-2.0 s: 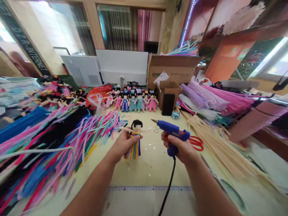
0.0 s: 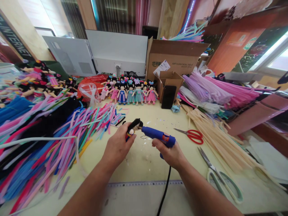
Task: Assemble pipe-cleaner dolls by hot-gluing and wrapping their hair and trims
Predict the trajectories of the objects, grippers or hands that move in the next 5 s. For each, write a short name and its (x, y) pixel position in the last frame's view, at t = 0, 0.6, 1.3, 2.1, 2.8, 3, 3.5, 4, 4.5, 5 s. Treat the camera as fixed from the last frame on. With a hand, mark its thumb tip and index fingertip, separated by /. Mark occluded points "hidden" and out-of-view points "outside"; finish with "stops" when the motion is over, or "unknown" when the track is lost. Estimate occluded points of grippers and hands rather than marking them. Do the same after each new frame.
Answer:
black-haired pipe-cleaner doll with rainbow skirt: (132, 130) (132, 129) (132, 129) (132, 129) (131, 129) (131, 129) (132, 129) (128, 126) (129, 133) (153, 155)
blue hot glue gun: (158, 136) (158, 135) (158, 135) (159, 135) (160, 134) (160, 134) (159, 133) (161, 132) (175, 129) (178, 132)
left hand: (134, 134)/(132, 124) (134, 134)/(132, 123) (133, 134)/(132, 123) (133, 134)/(131, 123) (133, 134)/(131, 123) (133, 134)/(132, 123) (132, 133)/(132, 122) (128, 130)/(126, 119) (136, 133)/(131, 127) (158, 153)/(156, 143)
right hand: (152, 140)/(155, 145) (151, 140)/(155, 145) (151, 140)/(155, 145) (153, 139)/(157, 145) (153, 138)/(157, 144) (153, 138)/(158, 145) (153, 137)/(157, 144) (155, 135)/(159, 142) (172, 133)/(176, 133) (148, 152)/(138, 146)

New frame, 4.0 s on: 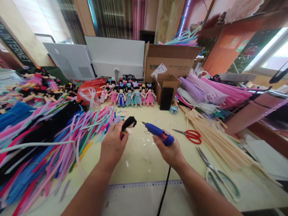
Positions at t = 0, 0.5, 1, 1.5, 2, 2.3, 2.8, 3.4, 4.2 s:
black-haired pipe-cleaner doll with rainbow skirt: (127, 128) (128, 134) (151, 155) (158, 145) (155, 150) (152, 153) (155, 150) (157, 152) (155, 153)
blue hot glue gun: (159, 133) (174, 130) (176, 132) stops
left hand: (127, 131)/(126, 121) (135, 134)/(130, 129) (156, 153)/(154, 143) (98, 155)/(102, 157) (103, 159)/(105, 162) (123, 141)/(120, 142) (140, 134)/(136, 134) (140, 134)/(137, 135) (139, 138)/(136, 137)
right hand: (153, 136)/(158, 143) (171, 134)/(175, 134) (146, 152)/(137, 146) (156, 133)/(151, 135) (151, 140)/(144, 139) (150, 146)/(146, 145) (152, 142)/(147, 140) (155, 139)/(147, 142) (152, 141)/(146, 143)

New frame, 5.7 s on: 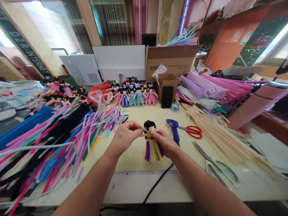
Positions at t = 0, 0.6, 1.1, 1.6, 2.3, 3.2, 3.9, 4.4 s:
left hand: (144, 130)/(143, 132) (143, 128)/(142, 131) (143, 129)/(142, 132) (143, 129)/(141, 132) (142, 128)/(141, 131) (141, 129)/(141, 132) (139, 125)/(139, 128) (141, 129)/(141, 132)

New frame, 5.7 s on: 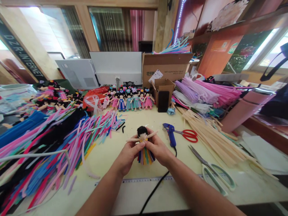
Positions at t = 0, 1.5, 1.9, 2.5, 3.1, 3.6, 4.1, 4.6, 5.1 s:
black-haired pipe-cleaner doll with rainbow skirt: (144, 144) (128, 138) (128, 139) (129, 141) (128, 138) (127, 137) (142, 140) (141, 143) (145, 142)
blue hot glue gun: (170, 130) (161, 118) (159, 122) (155, 127) (158, 125) (156, 127) stops
left hand: (148, 142)/(148, 134) (135, 136)/(133, 132) (134, 135)/(135, 138) (134, 134)/(135, 139) (133, 135)/(131, 133) (132, 134)/(131, 130) (136, 131)/(136, 133) (136, 130)/(136, 131) (137, 131)/(138, 134)
right hand: (141, 141)/(142, 128) (160, 125)/(159, 124) (158, 125)/(155, 130) (154, 130)/(154, 136) (157, 127)/(155, 134) (154, 130)/(155, 132) (135, 140)/(135, 138) (137, 143)/(137, 142) (139, 141)/(139, 141)

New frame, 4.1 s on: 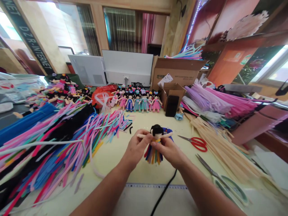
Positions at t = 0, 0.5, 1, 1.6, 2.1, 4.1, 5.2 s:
black-haired pipe-cleaner doll with rainbow skirt: (155, 143) (155, 147) (158, 146) (157, 146) (157, 147) (155, 147) (145, 131)
left hand: (151, 134)/(149, 136) (151, 133)/(150, 134) (151, 134)/(152, 137) (150, 135)/(150, 137) (150, 135)/(150, 137) (151, 133)/(150, 136) (149, 131)/(147, 126)
right hand: (150, 143)/(147, 141) (151, 146)/(149, 145) (154, 145)/(151, 145) (153, 144)/(150, 144) (153, 144)/(150, 145) (150, 145)/(149, 144) (175, 129)/(174, 128)

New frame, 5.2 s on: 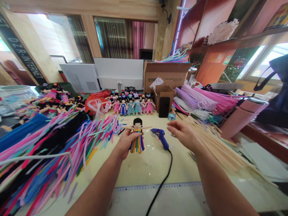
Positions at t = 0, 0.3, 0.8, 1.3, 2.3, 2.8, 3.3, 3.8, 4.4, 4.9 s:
black-haired pipe-cleaner doll with rainbow skirt: (137, 134) (136, 134) (133, 138) (135, 141) stops
blue hot glue gun: (160, 135) (160, 135) (163, 126) (160, 130) stops
left hand: (141, 134)/(139, 129) (140, 132)/(137, 129) (137, 133)/(136, 135) (140, 136)/(140, 140) (140, 136)/(141, 140) (140, 136)/(141, 141) (141, 137)/(141, 140) (141, 136)/(141, 140) (140, 137)/(141, 141) (141, 137)/(140, 139)
right hand: (165, 130)/(164, 129) (157, 140)/(159, 135) (161, 129)/(158, 132) (160, 132)/(158, 138) (158, 133)/(157, 139) (158, 132)/(157, 139) (158, 132)/(158, 139) (159, 132)/(159, 140) (159, 131)/(160, 140) (157, 134)/(160, 139)

